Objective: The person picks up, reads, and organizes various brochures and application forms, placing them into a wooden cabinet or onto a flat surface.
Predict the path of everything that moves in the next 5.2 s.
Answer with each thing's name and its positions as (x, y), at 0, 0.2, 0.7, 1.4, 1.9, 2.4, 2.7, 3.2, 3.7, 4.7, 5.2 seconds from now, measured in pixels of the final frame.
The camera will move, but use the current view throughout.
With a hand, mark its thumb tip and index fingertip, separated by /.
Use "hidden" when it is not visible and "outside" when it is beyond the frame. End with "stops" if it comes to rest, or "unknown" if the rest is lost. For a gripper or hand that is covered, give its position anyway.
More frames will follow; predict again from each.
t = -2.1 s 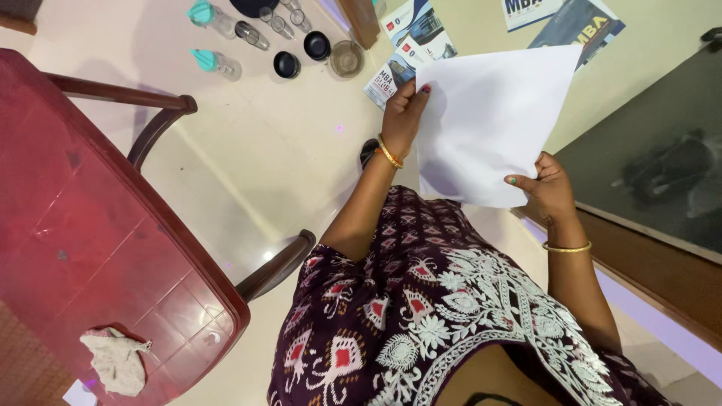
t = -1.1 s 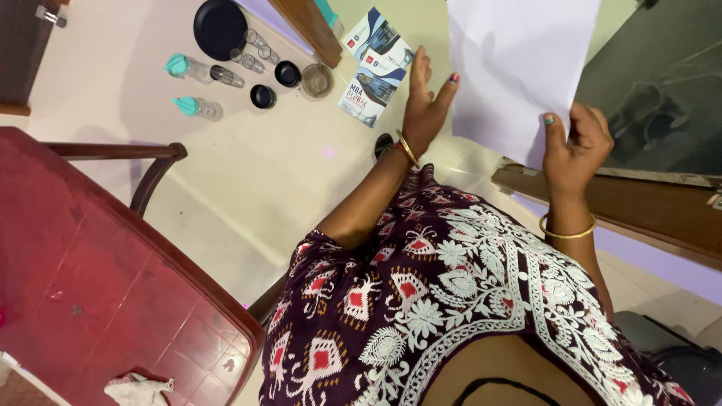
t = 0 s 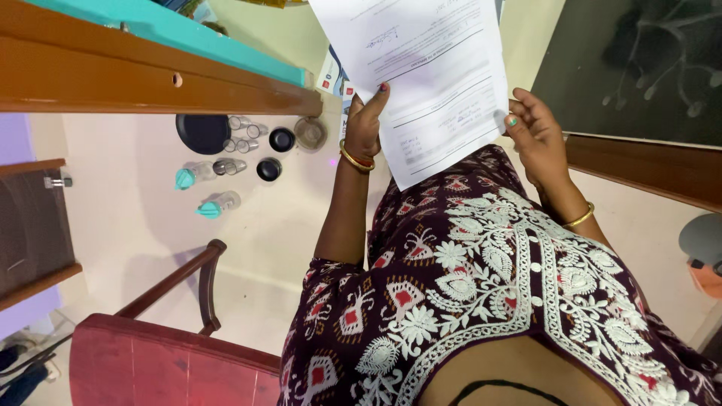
white printed form with signature: (423, 73) (443, 43) outside outside outside outside outside outside outside outside hidden
left hand: (385, 87)/(385, 70) (404, 62)/(408, 51) outside outside outside outside outside outside outside outside unknown
right hand: (509, 114)/(514, 90) (515, 90)/(516, 69) outside outside outside outside outside outside outside outside unknown

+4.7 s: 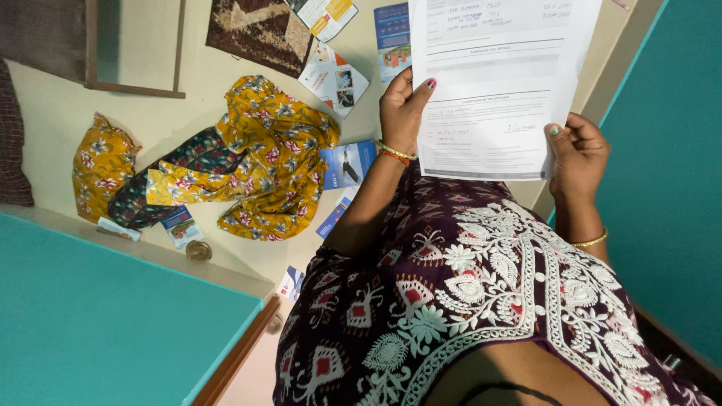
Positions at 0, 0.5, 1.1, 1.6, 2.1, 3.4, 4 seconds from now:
white printed form with signature: (496, 73) outside outside outside outside outside outside
left hand: (431, 81)/(426, 64) (546, 10)/outside outside outside outside outside outside
right hand: (551, 126)/(558, 114) (669, 19)/(676, 6) outside outside outside outside outside

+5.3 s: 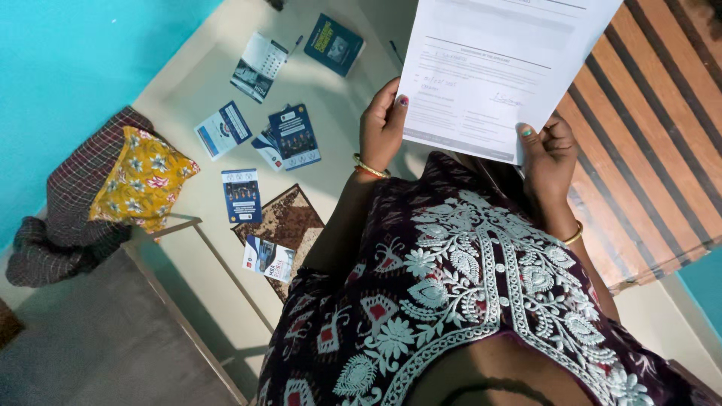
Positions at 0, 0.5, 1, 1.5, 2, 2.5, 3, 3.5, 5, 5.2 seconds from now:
white printed form with signature: (496, 51) (553, 44) (547, 11) (516, 30) (510, 52) (500, 52) (500, 43) (504, 34) outside outside
left hand: (405, 98)/(405, 79) (453, 72)/(458, 46) (445, 24)/outside (445, 10)/outside (445, 23)/(449, 4) (443, 27)/(451, 3) (436, 19)/outside (435, 17)/outside (464, 283)/(476, 287) (453, 282)/(464, 290)
right hand: (522, 125)/(525, 120) (559, 124)/(562, 119) (522, 99)/(529, 92) (510, 105)/(531, 94) (505, 123)/(533, 111) (496, 121)/(524, 104) (502, 112)/(505, 103) (499, 109)/(507, 99) (429, 301)/(439, 300) (424, 290)/(432, 291)

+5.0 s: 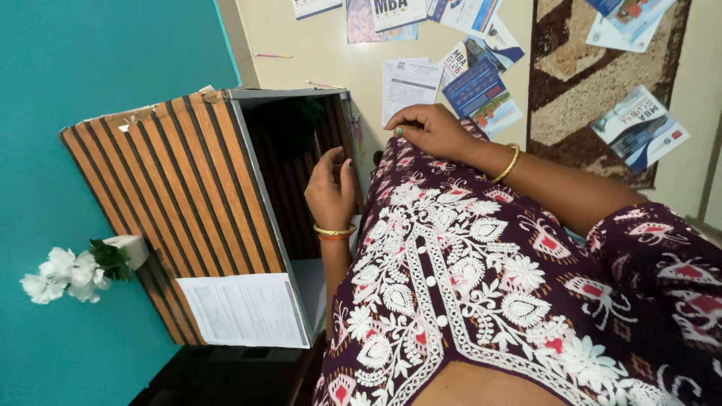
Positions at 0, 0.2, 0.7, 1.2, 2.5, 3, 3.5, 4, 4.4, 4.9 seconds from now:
Calcutta Business School application form: (413, 90) (413, 90) (413, 90) (413, 90) (413, 90) (413, 90) (401, 101) (394, 37) (403, 42) (445, 70)
left hand: (345, 160)/(336, 149) (357, 160)/(351, 146) (358, 179)/(357, 165) (378, 171)/(378, 161) (461, 199)/(457, 191) (470, 213)/(467, 204) (469, 210)/(465, 200) (456, 199)/(456, 192) (411, 172)/(411, 169) (374, 96)/(382, 79)
right hand: (399, 131)/(388, 127) (399, 145)/(390, 140) (382, 188)/(374, 180) (398, 176)/(391, 169) (443, 120)/(441, 115) unknown

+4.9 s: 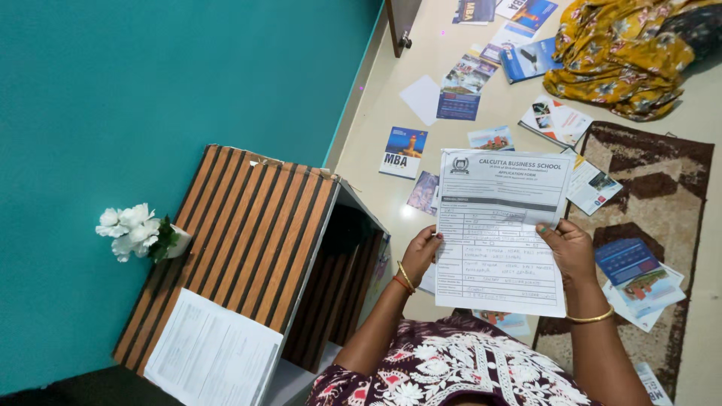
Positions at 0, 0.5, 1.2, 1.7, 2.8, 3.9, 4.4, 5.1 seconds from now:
Calcutta Business School application form: (502, 231) (517, 238) (513, 250) (474, 251) (329, 289) (253, 316) (220, 342) (223, 341)
left hand: (436, 234)/(446, 228) (458, 252)/(463, 242) (450, 265)/(454, 253) (403, 274)/(407, 260) (308, 314)/(314, 301) (254, 361)/(250, 352) (230, 381)/(211, 382) (243, 377)/(209, 388)
right hand: (538, 228)/(536, 220) (567, 237)/(563, 222) (560, 255)/(560, 241) (527, 257)/(529, 244) (395, 301)/(396, 286) (315, 296)/(306, 283) (260, 310)/(252, 301) (260, 311)/(253, 299)

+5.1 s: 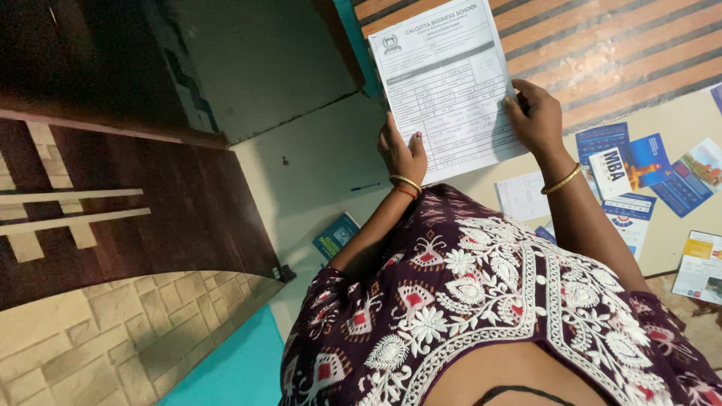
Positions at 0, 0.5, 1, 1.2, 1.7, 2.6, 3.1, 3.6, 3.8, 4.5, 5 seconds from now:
left hand: (419, 135)/(390, 114) (416, 135)/(388, 114) (420, 134)/(390, 115) (421, 135)/(390, 115) (423, 135)/(391, 114) (454, 153)/(446, 119) (451, 152)/(444, 117) (436, 145)/(431, 113) (435, 141)/(430, 110) (606, 250)/(619, 237) (622, 285)/(641, 281)
right hand: (508, 102)/(513, 84) (518, 127)/(518, 98) (516, 117)/(517, 101) (517, 115)/(521, 103) (502, 141)/(506, 125) (484, 156)/(492, 126) (494, 154)/(515, 123) (571, 211)/(584, 197) (607, 245)/(617, 235) (678, 341)/(687, 333) (662, 337)/(671, 332)

